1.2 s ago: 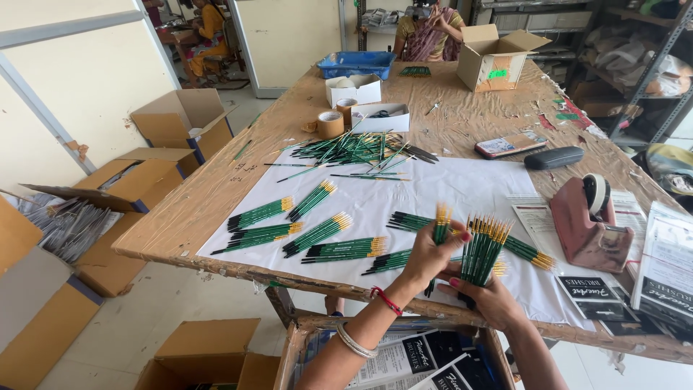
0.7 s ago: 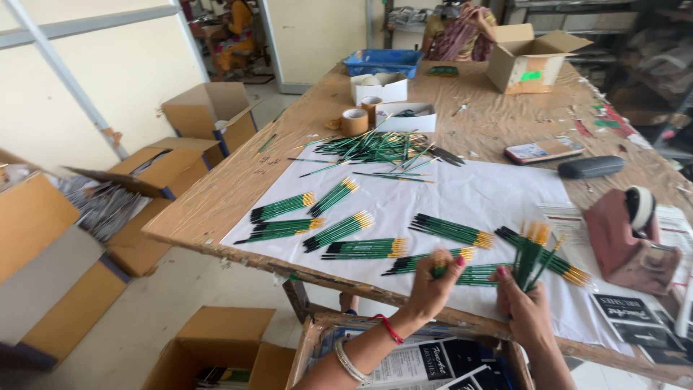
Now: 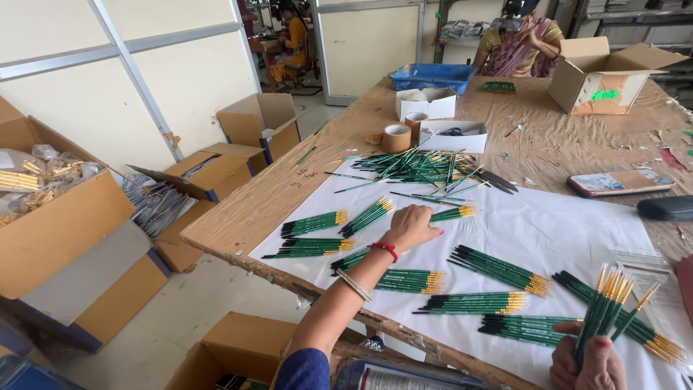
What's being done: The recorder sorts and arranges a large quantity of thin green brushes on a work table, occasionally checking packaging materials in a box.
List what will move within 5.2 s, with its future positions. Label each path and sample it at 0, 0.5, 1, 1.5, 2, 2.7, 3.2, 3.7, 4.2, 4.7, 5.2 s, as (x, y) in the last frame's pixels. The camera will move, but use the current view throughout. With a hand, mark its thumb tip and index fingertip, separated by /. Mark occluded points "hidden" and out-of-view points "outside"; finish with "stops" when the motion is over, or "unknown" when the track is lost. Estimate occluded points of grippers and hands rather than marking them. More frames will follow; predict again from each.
small bunch of green brushes: (442, 216) (434, 232) (432, 232) (427, 226) stops
large bunch of green brushes: (602, 314) (622, 332) (568, 332) (546, 309) (544, 306) (536, 302) (541, 304) (546, 309) (560, 300) (549, 306) (553, 309)
few thin green brushes: hidden hidden hidden hidden hidden hidden (498, 287) (476, 266) (477, 201) (507, 279) (496, 275)
left hand: (443, 230)/(426, 225) (440, 246)/(428, 223) (440, 247)/(434, 225) (484, 229)/(495, 231) (562, 343)/(571, 332) (513, 272)/(523, 275) (503, 261)/(513, 264) (518, 270)/(514, 274) (489, 198)/(499, 178) (527, 275)/(539, 285) (505, 262)/(515, 268)
right hand: (609, 339)/(562, 332) (590, 334)/(565, 330) (537, 345)/(534, 334) (516, 335)/(509, 318) (524, 337)/(535, 311) (512, 329)/(502, 319) (512, 328)/(501, 317) (514, 334)/(503, 322) (524, 321)/(512, 312) (518, 331)/(507, 315) (518, 334)/(502, 312)

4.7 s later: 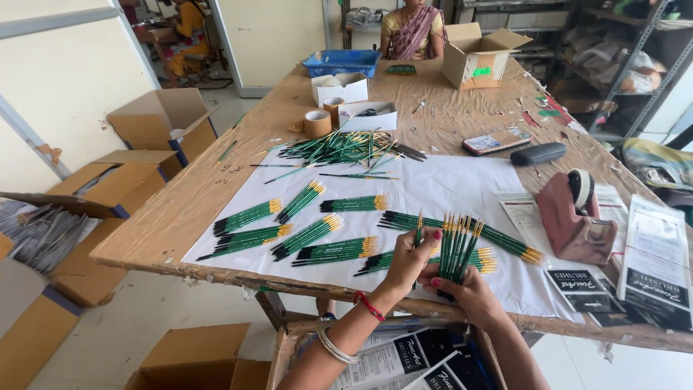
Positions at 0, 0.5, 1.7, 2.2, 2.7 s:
large bunch of green brushes: (455, 253) (457, 256) (461, 253) (371, 257) (503, 297)
few thin green brushes: (419, 238) (409, 236) (436, 249) hidden hidden
left hand: (434, 231)/(444, 238) (414, 223)/(424, 228) (464, 253)/(458, 243) (383, 232)/(384, 259) (414, 371)/(414, 377)
right hand: (435, 280)/(425, 270) (434, 282)/(420, 268) (436, 291)/(427, 281) (431, 298)/(426, 266) (484, 274)/(485, 277)

